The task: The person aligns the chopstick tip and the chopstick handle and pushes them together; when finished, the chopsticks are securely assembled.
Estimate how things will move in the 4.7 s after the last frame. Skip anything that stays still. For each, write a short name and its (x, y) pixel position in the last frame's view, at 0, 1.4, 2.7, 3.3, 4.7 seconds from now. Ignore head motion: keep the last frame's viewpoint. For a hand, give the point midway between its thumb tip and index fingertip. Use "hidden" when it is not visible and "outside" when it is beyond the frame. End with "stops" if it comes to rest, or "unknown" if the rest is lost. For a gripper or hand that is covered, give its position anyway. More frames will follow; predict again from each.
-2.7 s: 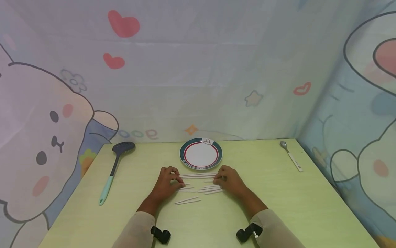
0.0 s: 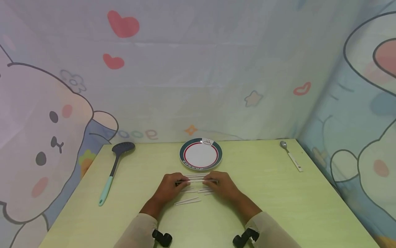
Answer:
white chopstick tip: (186, 189) (186, 189) (186, 189) (187, 189) (188, 181)
right hand: (202, 178) (211, 175) (212, 177) (212, 180) (207, 177)

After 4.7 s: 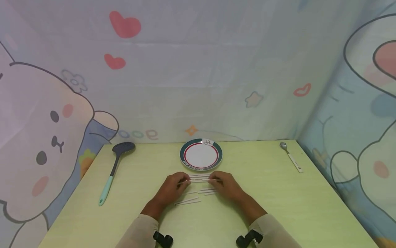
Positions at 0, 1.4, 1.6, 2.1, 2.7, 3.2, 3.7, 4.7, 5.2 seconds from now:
left hand: (189, 178) (194, 181) (194, 181) (197, 180) (194, 178) (187, 179) (185, 181) (188, 185) (188, 189)

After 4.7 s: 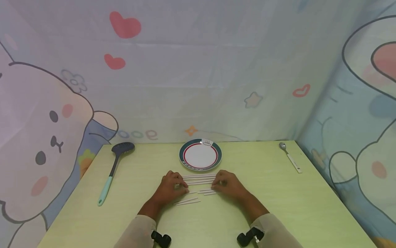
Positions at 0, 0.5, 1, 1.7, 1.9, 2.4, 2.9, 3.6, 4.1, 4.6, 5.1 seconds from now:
white chopstick tip: (189, 193) (190, 194) (191, 194) (189, 185) (189, 184) (189, 184) (189, 185) (189, 187) (190, 187) (190, 186) (187, 184)
white chopstick handle: (209, 190) (209, 191) (208, 191) (207, 185) (207, 183) (207, 183) (208, 184) (208, 185) (208, 185) (208, 184) (209, 182)
left hand: (188, 185) (188, 189) (188, 190) (187, 179) (188, 177) (191, 180) (192, 183) (193, 184) (196, 182) (195, 183) (188, 182)

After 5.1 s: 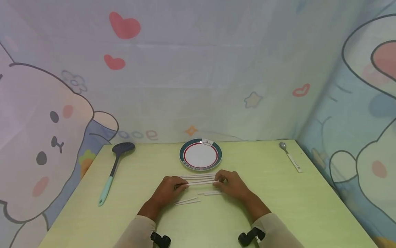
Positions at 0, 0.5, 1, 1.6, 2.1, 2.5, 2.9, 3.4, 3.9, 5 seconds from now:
white chopstick tip: (187, 200) (187, 200) (187, 200) (187, 200) (186, 197) (186, 195) (188, 195) (188, 187) (188, 185) (188, 189)
white chopstick handle: (209, 193) (209, 193) (209, 193) (209, 193) (208, 192) (209, 192) (208, 192) (209, 186) stops
left hand: (188, 182) (186, 183) (184, 182) (185, 190) (185, 192) (185, 191) (186, 190) (185, 185) (186, 181) (191, 186)

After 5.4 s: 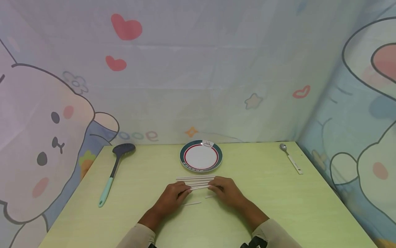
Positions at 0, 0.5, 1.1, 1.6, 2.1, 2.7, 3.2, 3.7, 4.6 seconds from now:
white chopstick tip: (191, 204) (191, 204) (191, 204) (191, 204) (191, 204) (190, 204) (189, 199) (189, 191) (188, 193)
left hand: (191, 187) (193, 186) (192, 186) (187, 185) (184, 187) (189, 196) (188, 193) (189, 187) (191, 190)
right hand: (206, 183) (205, 183) (204, 184) (214, 182) (214, 184) (211, 189) (210, 190) (208, 187) (204, 190)

